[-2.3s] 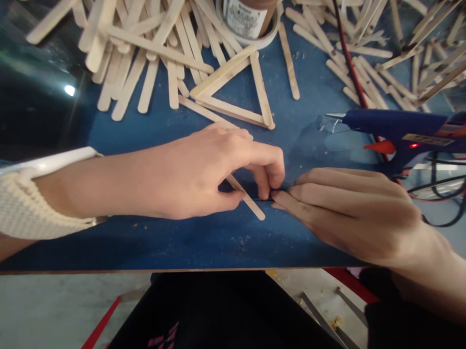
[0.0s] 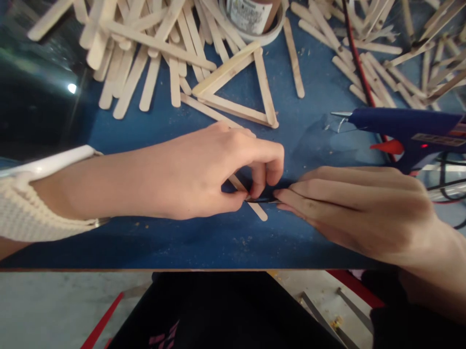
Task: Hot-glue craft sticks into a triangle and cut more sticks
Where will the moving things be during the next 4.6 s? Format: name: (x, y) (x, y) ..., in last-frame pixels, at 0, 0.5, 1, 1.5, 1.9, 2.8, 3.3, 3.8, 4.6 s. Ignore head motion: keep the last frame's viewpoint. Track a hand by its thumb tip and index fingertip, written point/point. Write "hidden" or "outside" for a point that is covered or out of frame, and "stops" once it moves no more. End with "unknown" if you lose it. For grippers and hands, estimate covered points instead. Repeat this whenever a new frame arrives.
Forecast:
thin dark-bladed utility knife: (267, 201) (278, 200) (279, 200) (278, 200) (279, 200) (274, 201) (271, 201) stops
right hand: (300, 199)/(291, 211) (313, 198)/(299, 203) (312, 200)/(299, 210) (314, 197)/(298, 210) (314, 194)/(295, 206) unknown

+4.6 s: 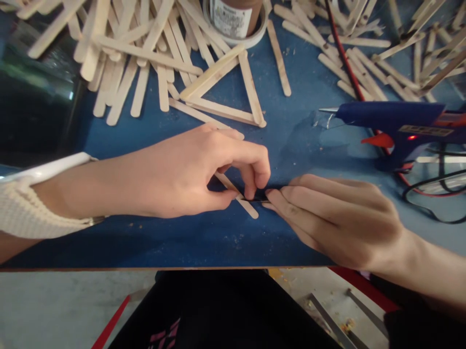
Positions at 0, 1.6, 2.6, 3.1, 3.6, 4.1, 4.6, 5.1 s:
right hand: (278, 198)/(271, 207) (287, 199)/(281, 207) unknown

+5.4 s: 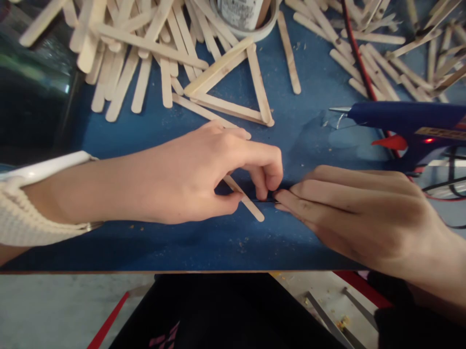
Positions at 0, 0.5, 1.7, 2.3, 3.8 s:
thin dark-bladed utility knife: (271, 202) (267, 201) (260, 203) (259, 204) (271, 200)
left hand: (241, 193)/(268, 197) (242, 192)/(268, 198) (243, 192)/(261, 200) (238, 193)/(262, 202) (246, 188)/(257, 192)
right hand: (302, 203)/(290, 215) (289, 200)/(282, 216) (284, 206)/(278, 225) (285, 210)/(274, 225) (299, 202)/(275, 201)

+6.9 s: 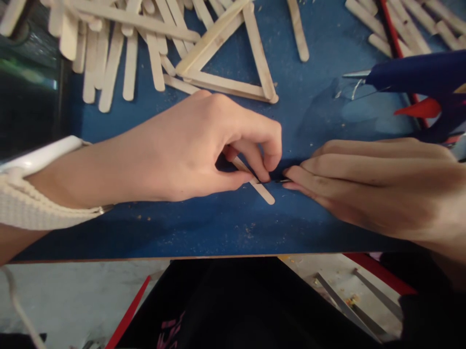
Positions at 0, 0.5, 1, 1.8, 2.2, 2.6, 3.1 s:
thin dark-bladed utility knife: hidden hidden (276, 181) (264, 181) stops

